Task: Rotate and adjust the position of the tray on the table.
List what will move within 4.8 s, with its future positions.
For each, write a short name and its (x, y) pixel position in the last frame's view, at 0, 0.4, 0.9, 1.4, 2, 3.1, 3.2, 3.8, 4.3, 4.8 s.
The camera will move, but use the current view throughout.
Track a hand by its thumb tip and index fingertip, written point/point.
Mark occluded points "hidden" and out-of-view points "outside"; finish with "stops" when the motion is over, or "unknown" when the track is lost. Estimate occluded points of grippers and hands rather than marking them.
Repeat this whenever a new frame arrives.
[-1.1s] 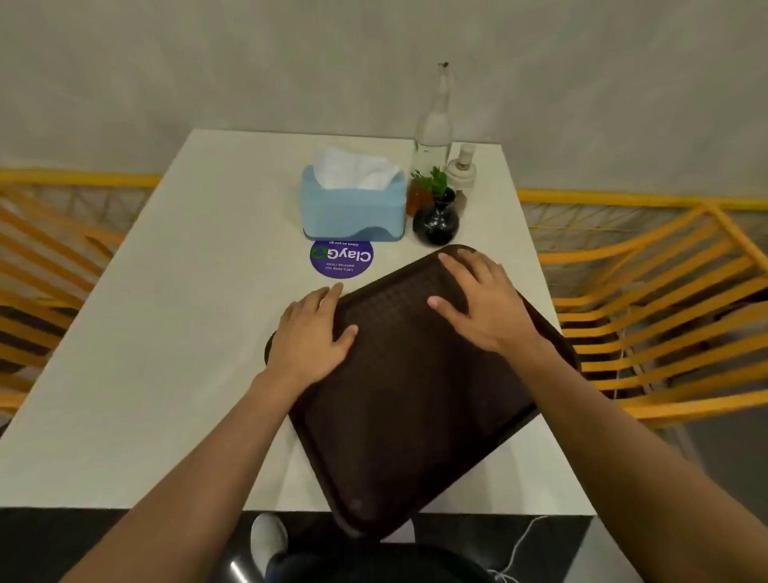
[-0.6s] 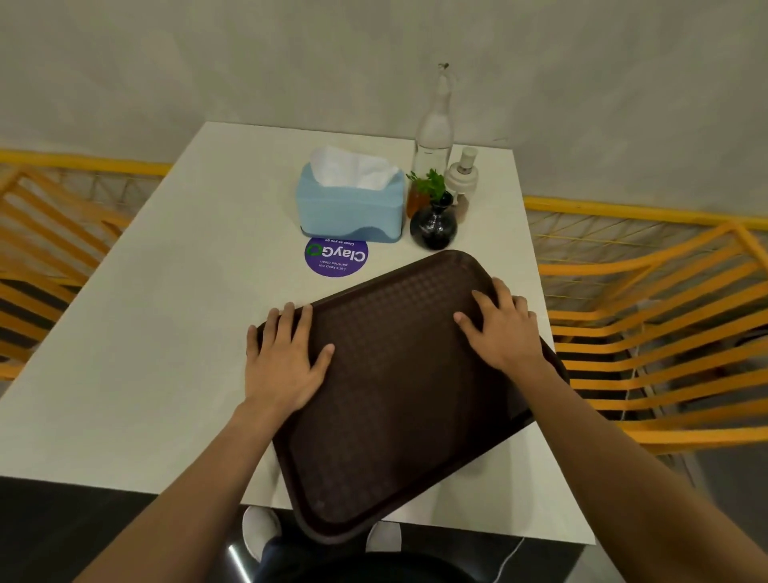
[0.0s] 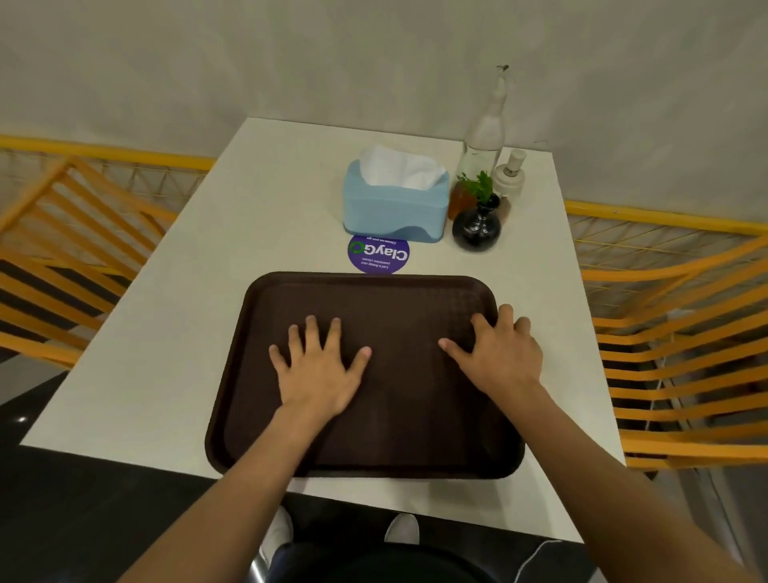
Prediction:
dark brown plastic tray: (370, 367) (331, 375) (289, 368) (253, 359) (236, 351) (240, 282) stops
left hand: (366, 348)/(334, 317) (329, 357)/(308, 315) (248, 352)/(256, 330) (180, 351)/(186, 324) (145, 318)/(144, 292) (158, 257)/(160, 235) (159, 251)/(160, 231) (152, 257)/(154, 230) stops
right hand: (446, 339)/(478, 325) (369, 308)/(372, 279) (362, 304)/(372, 298) (329, 323)/(348, 325) (322, 314)/(339, 288) (309, 262)/(328, 244) (312, 263)/(329, 244) (306, 267)/(326, 248) (316, 269)/(332, 251) (315, 271)/(333, 251)

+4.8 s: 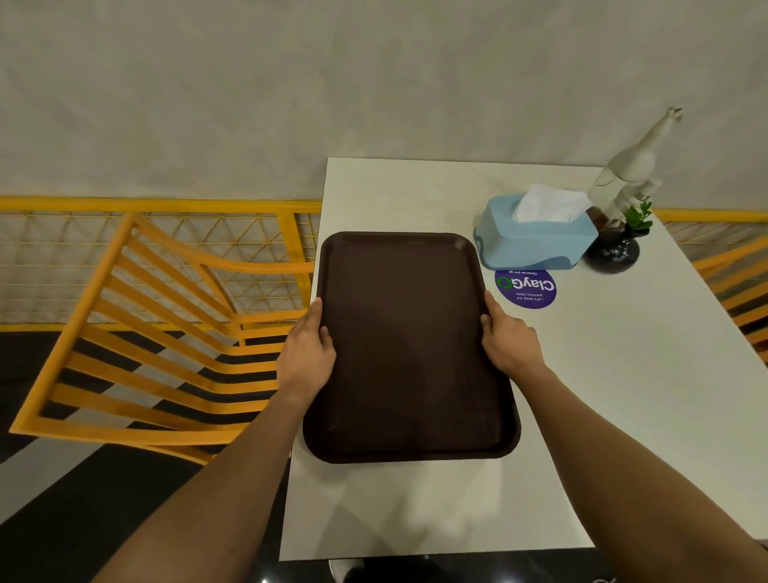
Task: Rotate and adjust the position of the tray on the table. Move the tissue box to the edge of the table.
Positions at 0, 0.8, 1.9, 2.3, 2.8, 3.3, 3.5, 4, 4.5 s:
dark brown plastic tray: (406, 337) (398, 321) stops
light blue tissue box: (535, 231) (535, 231) (531, 220) (504, 198) (440, 188) (384, 185) (378, 180) (368, 162) (370, 153)
left hand: (325, 326)/(314, 297) (479, 275)/(450, 241) (520, 233)/(495, 213) (491, 213)/(465, 196) (427, 199)/(402, 181) (365, 192)/(346, 171) (359, 186)/(339, 165) (347, 170)/(327, 151) (349, 163)/(332, 146)
right hand: (485, 314)/(491, 291) (558, 272)/(577, 246) (557, 235)/(585, 214) (534, 211)/(549, 193) (471, 196)/(485, 182) (416, 191)/(425, 177) (409, 185)/(419, 171) (399, 167)/(409, 154) (401, 159)/(408, 146)

